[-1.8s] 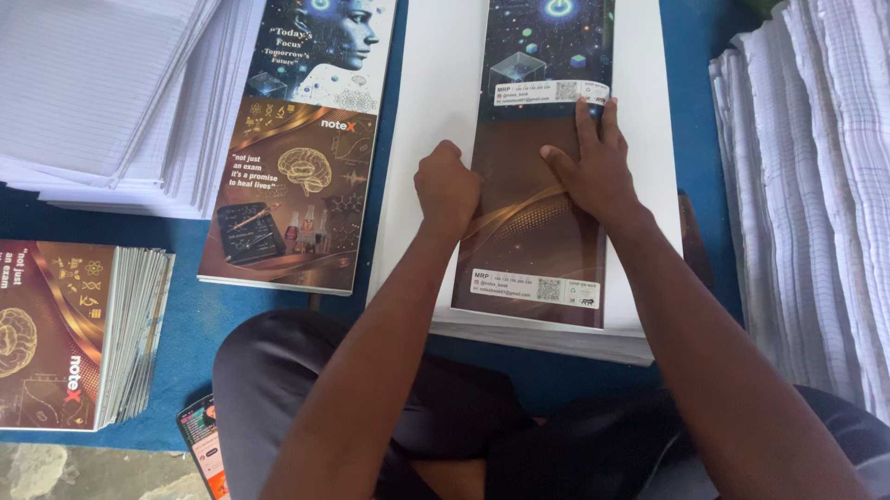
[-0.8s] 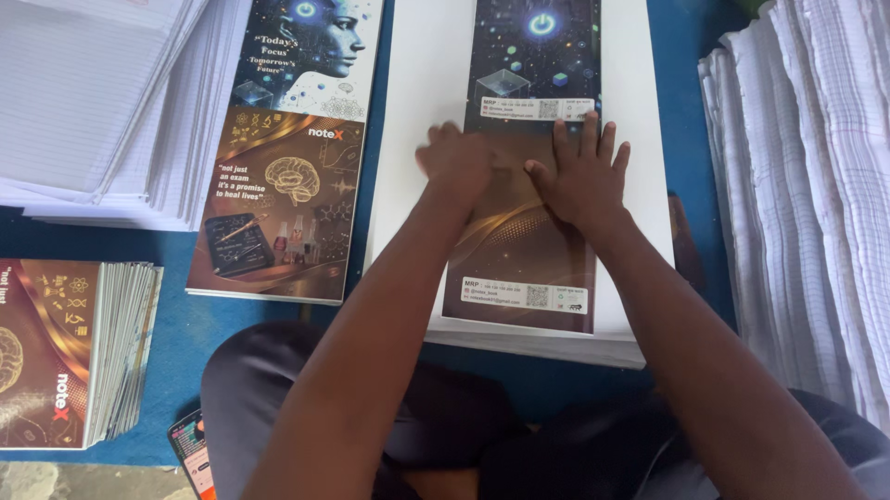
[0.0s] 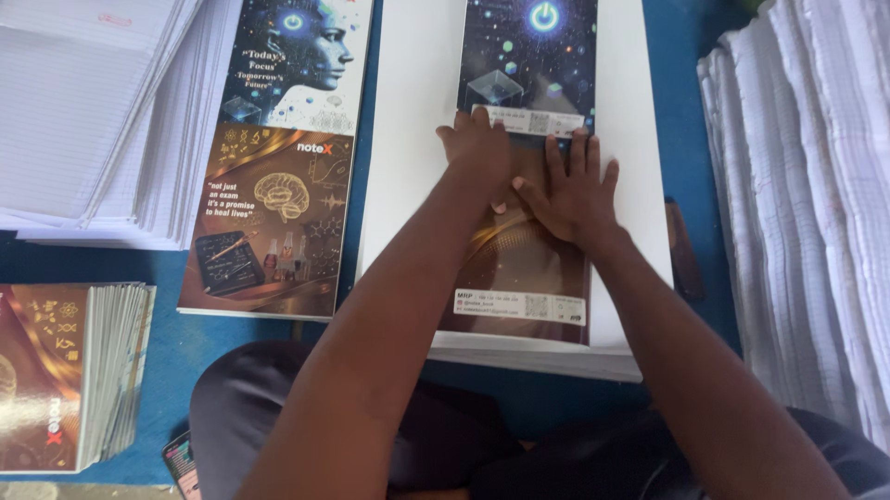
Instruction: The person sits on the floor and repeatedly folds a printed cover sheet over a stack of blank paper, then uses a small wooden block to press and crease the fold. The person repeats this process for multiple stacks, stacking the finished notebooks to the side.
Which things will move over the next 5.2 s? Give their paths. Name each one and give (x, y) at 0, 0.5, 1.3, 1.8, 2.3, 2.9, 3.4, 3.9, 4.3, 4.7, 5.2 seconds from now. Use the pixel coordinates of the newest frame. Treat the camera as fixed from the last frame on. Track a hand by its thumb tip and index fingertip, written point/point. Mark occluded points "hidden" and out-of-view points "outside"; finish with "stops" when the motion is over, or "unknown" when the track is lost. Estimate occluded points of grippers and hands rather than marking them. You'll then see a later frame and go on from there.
small dark wooden block: (681, 247) (687, 239) (694, 227) (599, 170) (581, 163) (584, 108) (586, 60) (585, 25) outside outside (588, 39)
left hand: (498, 209)/(490, 125) (493, 214)/(490, 131) (497, 212)/(492, 135) (498, 212)/(490, 137) (507, 155)/(495, 138) (492, 204)/(494, 139) (492, 203)/(490, 129) (492, 203)/(488, 125) (493, 192)/(486, 124) (495, 167)/(484, 118) (502, 173)/(487, 122)
right hand: (516, 183)/(553, 136) (571, 179)/(568, 155) (693, 238)/(698, 222) (608, 186)/(594, 148) (581, 181)/(579, 144) (584, 129)/(580, 93) (584, 83)/(588, 48) (585, 49)/(592, 16) (593, 17)/outside (590, 16)/outside (588, 64)/(597, 30)

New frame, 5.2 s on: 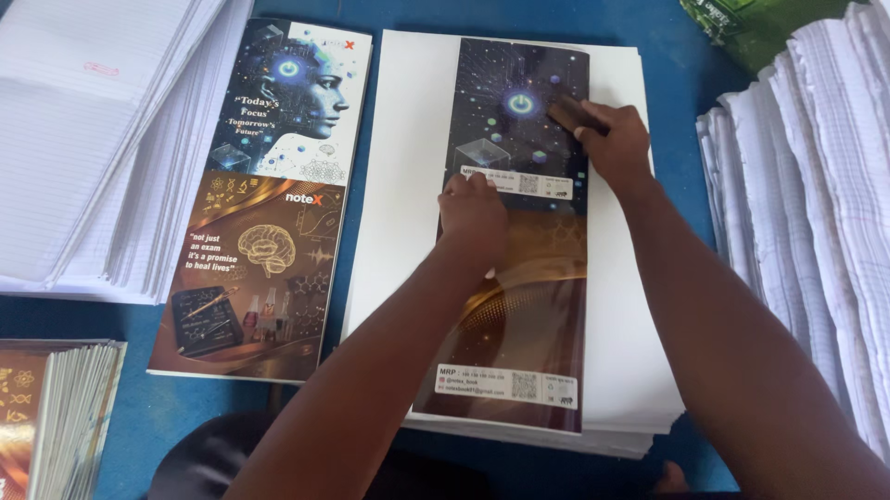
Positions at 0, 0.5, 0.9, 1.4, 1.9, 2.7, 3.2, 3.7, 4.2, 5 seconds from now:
printed cover sheet, blue and brown with white reverse: (510, 219) (515, 218) (518, 210) (522, 211) (522, 210) (523, 213) (525, 217) (528, 217) (528, 215) (522, 204)
small dark wooden block: (577, 118) (579, 172) (581, 180) (583, 196) (585, 240) (577, 309) (580, 371) (575, 411) (586, 411) (699, 292)
left hand: (492, 245)/(477, 192) (492, 269)/(483, 186) stops
right hand: (579, 134)/(587, 103) (579, 190)/(586, 158) (583, 196)/(587, 164) (586, 211)/(587, 180) (590, 253)/(588, 221) (586, 323)/(578, 294) (589, 377)/(570, 351) (591, 419)/(569, 397) (597, 419)/(570, 390) (713, 309)/(719, 278)

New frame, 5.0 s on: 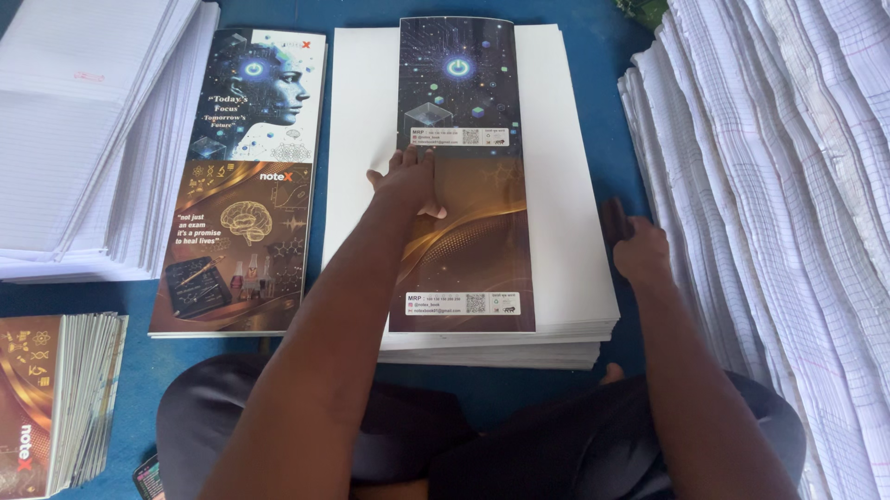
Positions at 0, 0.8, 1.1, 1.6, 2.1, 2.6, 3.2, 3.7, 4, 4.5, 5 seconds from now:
printed cover sheet, blue and brown with white reverse: (460, 164) (458, 167) (454, 173) (449, 167) (383, 171) (297, 160) (238, 159) (236, 176) (234, 176) (243, 175) (243, 175)
small dark wooden block: (617, 229) (607, 251) stops
left hand: (440, 221)/(429, 149) (451, 226)/(448, 205) (543, 272)/(481, 204) (511, 234)/(487, 182) (395, 203)/(385, 134) (261, 195)/(240, 142) (181, 236)/(170, 200) (181, 248)/(162, 221) (172, 239)/(162, 221) (270, 224)/(275, 215) (351, 251)/(321, 220)
right hand: (630, 241)/(633, 216) (522, 231)/(527, 224) (520, 230)/(511, 229) (524, 212)/(498, 214) (506, 232)/(500, 227) (502, 241)/(496, 230) (495, 247)/(493, 233) (502, 247)/(497, 231) (498, 249)/(496, 233) (533, 225)/(523, 221) (572, 223)/(607, 209)

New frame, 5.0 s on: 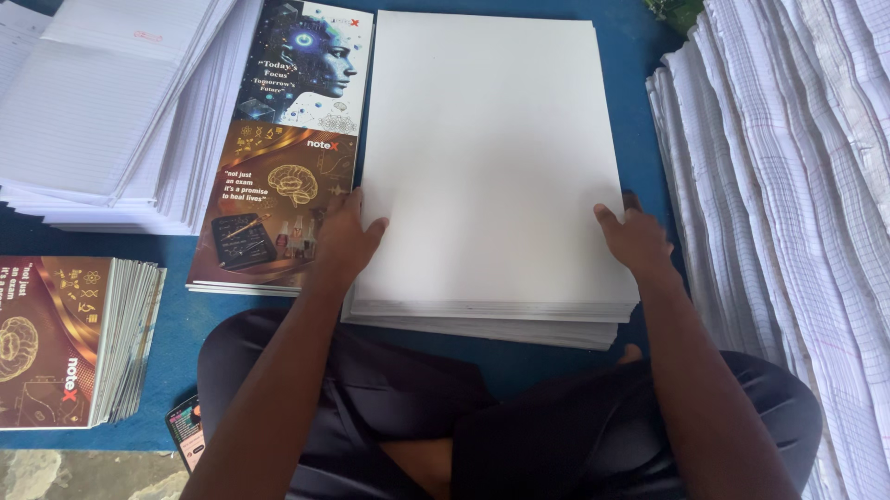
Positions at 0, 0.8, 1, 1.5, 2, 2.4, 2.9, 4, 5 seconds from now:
printed cover sheet, blue and brown with white reverse: (489, 156) (497, 151) (497, 146) (499, 153) (547, 161) (553, 167) (527, 166) (511, 136) (503, 148)
left hand: (384, 221)/(357, 190) (383, 213)/(357, 194) (366, 196)/(353, 193) (364, 207)/(358, 192) (416, 217)/(406, 199) (431, 227)/(420, 210) (438, 227)/(428, 231) (468, 165)/(465, 182) (463, 187)/(428, 170)
right hand: (598, 208)/(633, 199) (623, 203)/(635, 198) (626, 199)/(629, 196) (631, 202)/(634, 187) (681, 160)/(676, 169) (692, 154)/(679, 174) (583, 163)/(601, 155) (457, 204)/(463, 193) (505, 155)/(542, 108)

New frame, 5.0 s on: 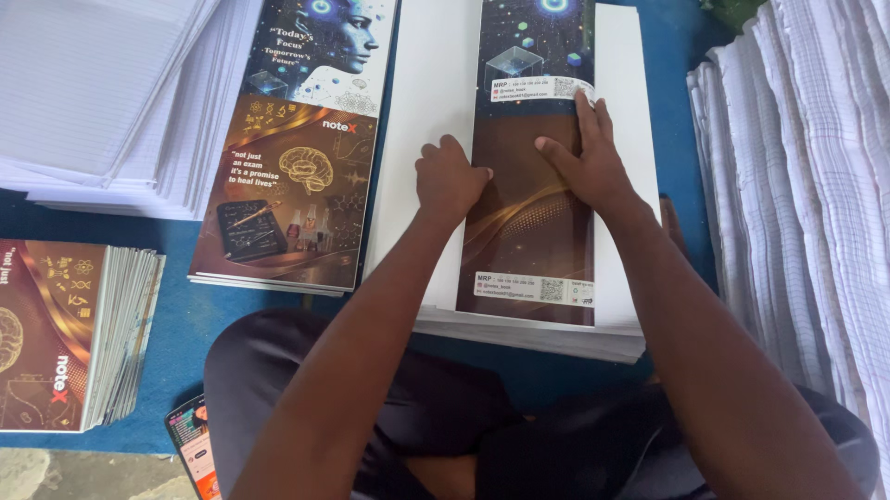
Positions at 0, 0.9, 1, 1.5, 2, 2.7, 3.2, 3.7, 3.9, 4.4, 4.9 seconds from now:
small dark wooden block: (672, 229) (672, 229) (672, 229) (672, 229) (672, 229) (672, 229) (672, 229) (672, 229) (672, 229) (674, 237) (676, 149)
printed cover sheet, blue and brown with white reverse: (533, 132) (526, 137) (525, 136) (524, 138) (523, 140) (517, 147) stops
left hand: (489, 174)/(452, 154) (477, 174)/(446, 154) (476, 173)/(447, 154) (469, 170)/(448, 155) (477, 165)/(473, 153) (495, 198)/(482, 154) (496, 209)/(503, 134) (499, 215)/(505, 133) stops
right hand: (542, 144)/(586, 92) (523, 152)/(567, 99) (521, 152)/(566, 99) (516, 154)/(559, 101) (519, 157)/(557, 109) (512, 167)/(545, 120) (515, 158)/(545, 118) (649, 177)/(649, 169) (667, 230)/(682, 213) (675, 252)/(691, 243) (677, 188)/(680, 165)

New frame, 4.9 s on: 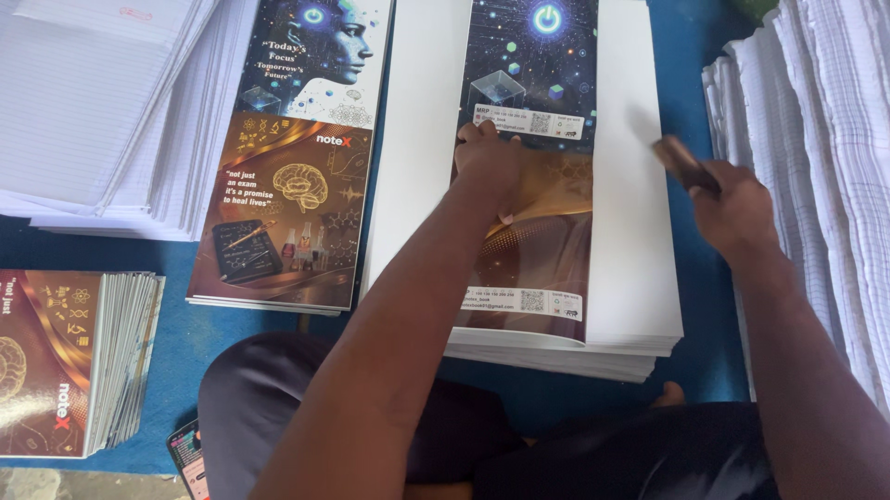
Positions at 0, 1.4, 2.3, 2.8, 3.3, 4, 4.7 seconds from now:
small dark wooden block: (687, 165) (588, 96) (592, 18) outside outside (603, 53) (616, 140)
right hand: (694, 192)/(698, 166) (590, 132)/(592, 97) (597, 65)/(606, 33) (599, 29)/(618, 3) (598, 27)/(607, 3) (599, 92)/(606, 65) (596, 157)/(599, 127)

